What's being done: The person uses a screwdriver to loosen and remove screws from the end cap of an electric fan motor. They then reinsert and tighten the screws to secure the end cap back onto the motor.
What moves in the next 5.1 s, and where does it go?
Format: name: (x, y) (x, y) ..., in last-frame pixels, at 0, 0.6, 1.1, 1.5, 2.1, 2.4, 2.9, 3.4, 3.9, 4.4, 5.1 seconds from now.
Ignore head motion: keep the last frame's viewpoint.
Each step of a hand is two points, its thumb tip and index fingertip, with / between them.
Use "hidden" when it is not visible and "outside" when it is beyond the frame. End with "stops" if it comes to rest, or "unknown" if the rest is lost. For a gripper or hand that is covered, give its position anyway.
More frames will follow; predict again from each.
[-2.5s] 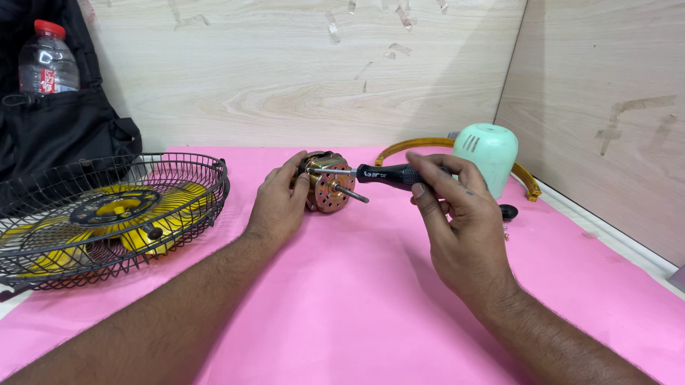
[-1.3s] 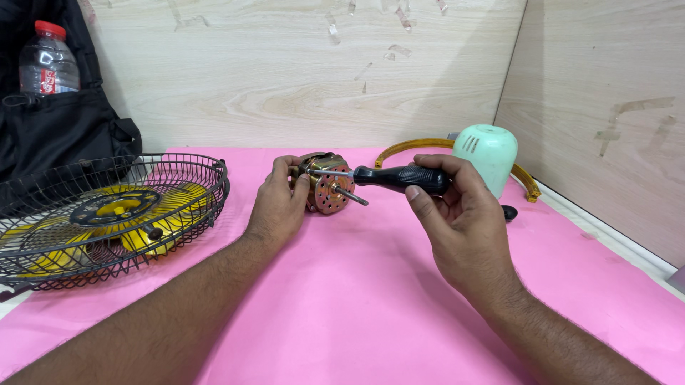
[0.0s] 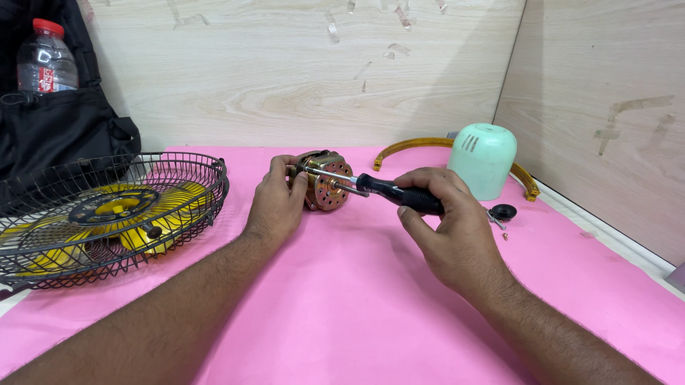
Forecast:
right hand: (399, 209)/(398, 184) (400, 205)/(411, 173) (399, 204)/(415, 170) (416, 194)/(418, 179) (403, 189)/(403, 183) (400, 202)/(412, 176) (424, 185)/(416, 182) (417, 192)/(420, 186) (423, 184)/(409, 195) (396, 210)/(403, 185) (400, 197)/(407, 175)

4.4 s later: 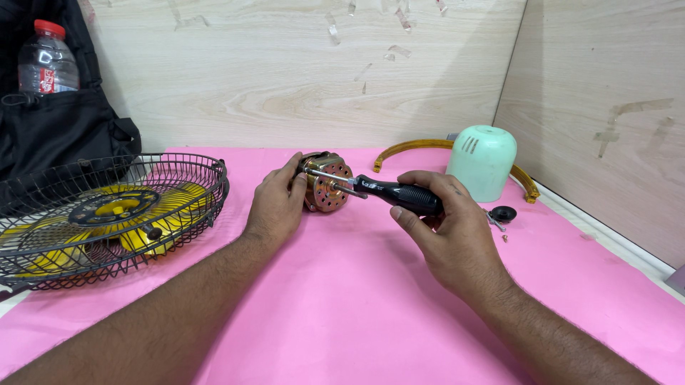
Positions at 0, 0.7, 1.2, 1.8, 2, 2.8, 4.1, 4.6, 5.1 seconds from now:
right hand: (396, 211)/(403, 186) (400, 198)/(407, 176) (416, 196)/(426, 178) (422, 187)/(418, 173) (411, 195)/(421, 174) (422, 200)/(425, 177) (423, 181)/(413, 185) (400, 213)/(412, 188) (391, 205)/(405, 182)

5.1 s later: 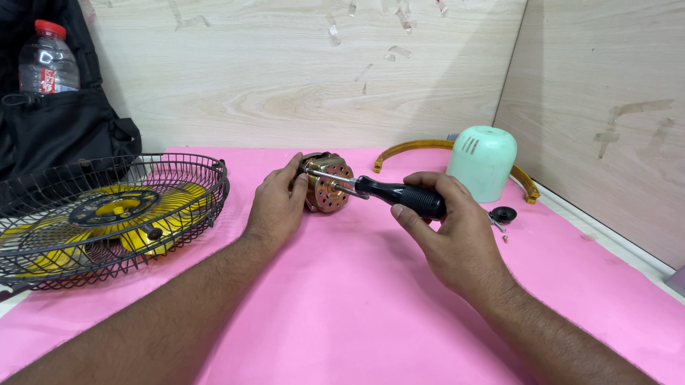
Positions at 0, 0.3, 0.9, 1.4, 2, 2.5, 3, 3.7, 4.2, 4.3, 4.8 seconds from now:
right hand: (392, 205)/(406, 183) (411, 182)/(403, 186) (420, 185)/(415, 200) (404, 206)/(413, 182) (401, 201)/(410, 177) (408, 206)/(415, 184) (413, 198)/(422, 177) (425, 182)/(413, 193) (420, 182)/(410, 190) (420, 192)/(416, 193) (415, 195)/(419, 201)

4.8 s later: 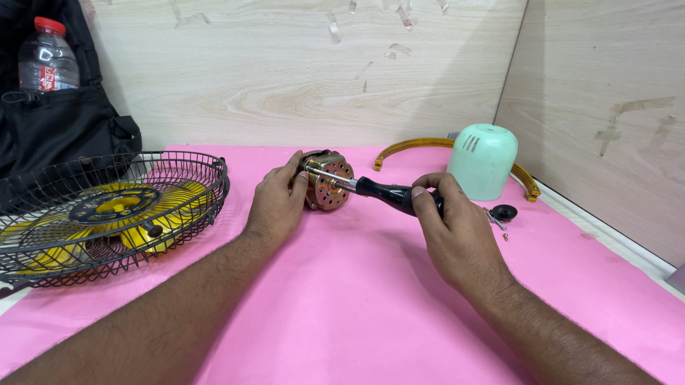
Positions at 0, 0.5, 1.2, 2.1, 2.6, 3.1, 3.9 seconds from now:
black-handled screwdriver: (380, 191) (374, 207) (375, 206) (381, 196) (381, 197) (379, 198) (386, 185)
right hand: (415, 192)/(419, 198) (405, 196)/(403, 203) (388, 204)/(392, 216) (397, 215)/(405, 193) (406, 208)/(407, 198) (401, 214)/(411, 198) (411, 186)/(410, 184)

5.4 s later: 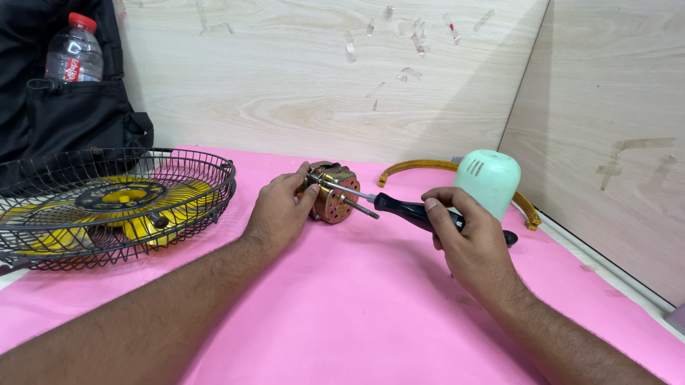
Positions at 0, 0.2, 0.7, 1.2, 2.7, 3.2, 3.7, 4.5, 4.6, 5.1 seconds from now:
black-handled screwdriver: (394, 206) (393, 207) (394, 210) (394, 212) (394, 212) (395, 210) (410, 205) (372, 249) (365, 262) (366, 261)
left hand: (313, 189)/(303, 163) (312, 189)/(303, 164) (313, 189)/(303, 164) (313, 189)/(303, 163) (313, 188)/(300, 170) (303, 177)/(297, 180) (265, 191)/(272, 175) (278, 196)/(279, 186) (275, 198)/(274, 180) (282, 206)/(288, 206)
right hand: (428, 203)/(426, 207) (416, 216)/(427, 198) (425, 215)/(426, 212) (437, 200)/(417, 216) (425, 213)/(427, 203) (421, 216)/(430, 205) (443, 205)/(447, 199) (398, 248)/(397, 242) (391, 275)/(391, 258) (375, 247)/(349, 242)

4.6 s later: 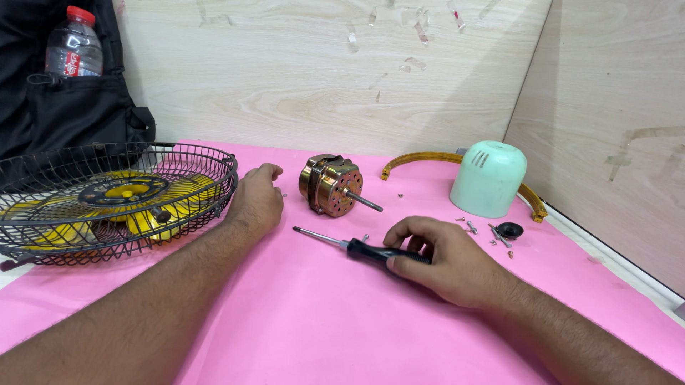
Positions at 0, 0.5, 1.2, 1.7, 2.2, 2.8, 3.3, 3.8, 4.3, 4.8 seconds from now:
small silver screw: (365, 236) (372, 238) (382, 241) (371, 204) (370, 202) (379, 206) (378, 205) (373, 199) (412, 209) hidden
small metal nut: (285, 195) hidden hidden hidden (366, 200) (374, 205) (374, 202) (370, 196) (411, 208) hidden
left hand: (277, 190)/(275, 172) (283, 199)/(290, 199) (292, 211)/(290, 208) (359, 185)/(359, 197) (368, 194)/(363, 206) (370, 205)/(371, 201) (369, 202)/(368, 195) (368, 198)/(368, 192) (320, 154)/(313, 144) (342, 194)/(308, 161)
right hand: (393, 265)/(392, 249) (376, 238)/(350, 233) (389, 241)/(390, 241) (377, 204)/(376, 199) (377, 205)/(375, 199) (388, 191)/(383, 195) (384, 194)/(375, 215) (378, 198)/(381, 220) (413, 216)/(429, 223) (377, 197)/(370, 214)

